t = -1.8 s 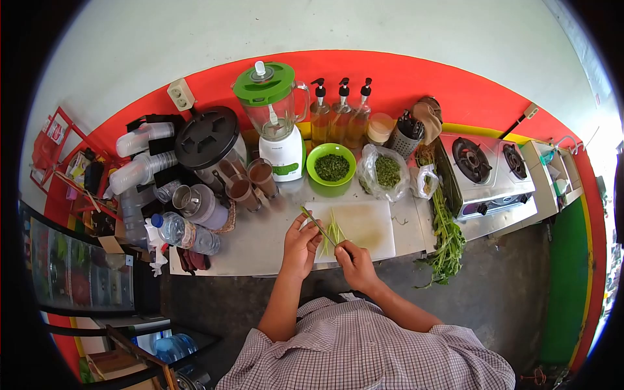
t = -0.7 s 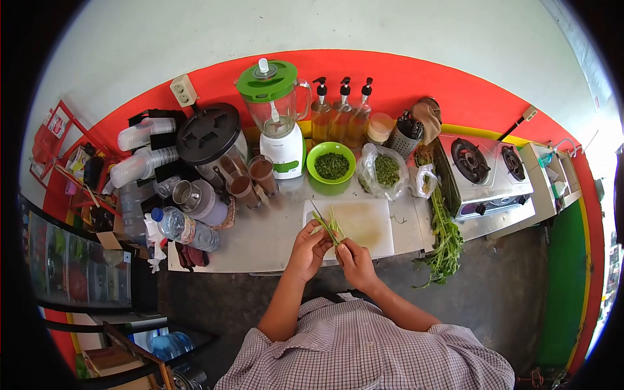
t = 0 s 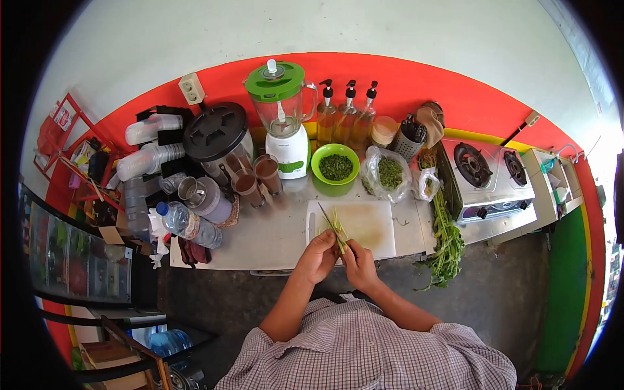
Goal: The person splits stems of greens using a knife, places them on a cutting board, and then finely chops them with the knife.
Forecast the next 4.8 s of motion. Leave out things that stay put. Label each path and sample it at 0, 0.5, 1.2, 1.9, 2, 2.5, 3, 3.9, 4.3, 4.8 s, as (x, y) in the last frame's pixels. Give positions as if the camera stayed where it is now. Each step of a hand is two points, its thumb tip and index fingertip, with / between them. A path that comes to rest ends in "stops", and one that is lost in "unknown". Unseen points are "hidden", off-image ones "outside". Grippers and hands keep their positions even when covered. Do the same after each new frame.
kitchen knife: (333, 230) (337, 229) (362, 223) (360, 257) (352, 257) (371, 237) (390, 231) (375, 242) stops
small bunch of split green stems: (338, 239) (346, 229) (329, 238) (317, 234) (318, 237) (319, 241) (340, 244) (358, 231) stops
left hand: (331, 232)/(339, 234) (347, 243)/(348, 241) (334, 248)/(331, 243) (316, 244)/(313, 245) (317, 246)/(314, 246) (313, 249)/(310, 248) (332, 247)/(331, 242) (362, 236)/(364, 230) stops
right hand: (345, 247)/(344, 253) (351, 248)/(354, 246) (364, 239)/(365, 240) (357, 268)/(365, 262) (350, 269)/(358, 264) (366, 258)/(373, 256) (383, 252)/(393, 246) (375, 264)/(379, 261) (375, 265)/(383, 258) (382, 273)/(387, 256)

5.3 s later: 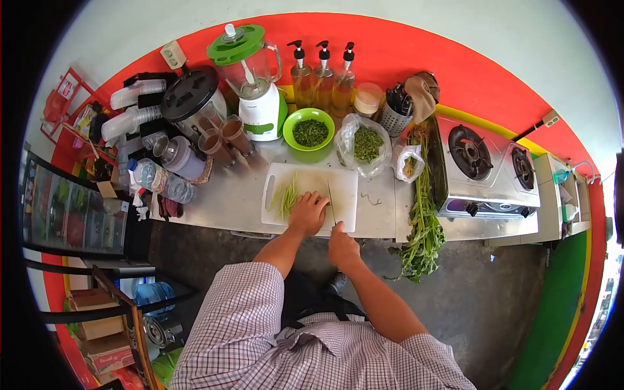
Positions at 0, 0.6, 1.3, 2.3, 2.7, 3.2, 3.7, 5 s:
right hand: (333, 242)/(342, 230) (333, 256)/(343, 239) (333, 252)/(344, 233) (329, 252)/(339, 234) stops

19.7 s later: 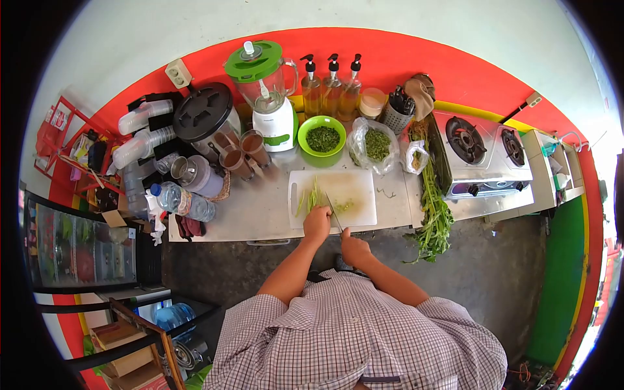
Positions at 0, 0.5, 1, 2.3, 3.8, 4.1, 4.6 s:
kitchen knife: (336, 217) (332, 214) (333, 216) (345, 209) (372, 184) (367, 184) (364, 196)
small bunch of split green stems: (329, 211) (325, 212) (326, 211) (325, 217) (344, 208) stops
left hand: (327, 215)/(329, 214) (324, 222)/(330, 218) (325, 220)/(327, 219) (328, 218)/(328, 217) (344, 212)/(345, 210) stops
right hand: (347, 252)/(350, 230) (344, 246)/(348, 225) (343, 249)/(345, 231) (351, 245)/(356, 229) (381, 204)/(385, 200) (376, 204)/(381, 201) (368, 219)/(374, 218)

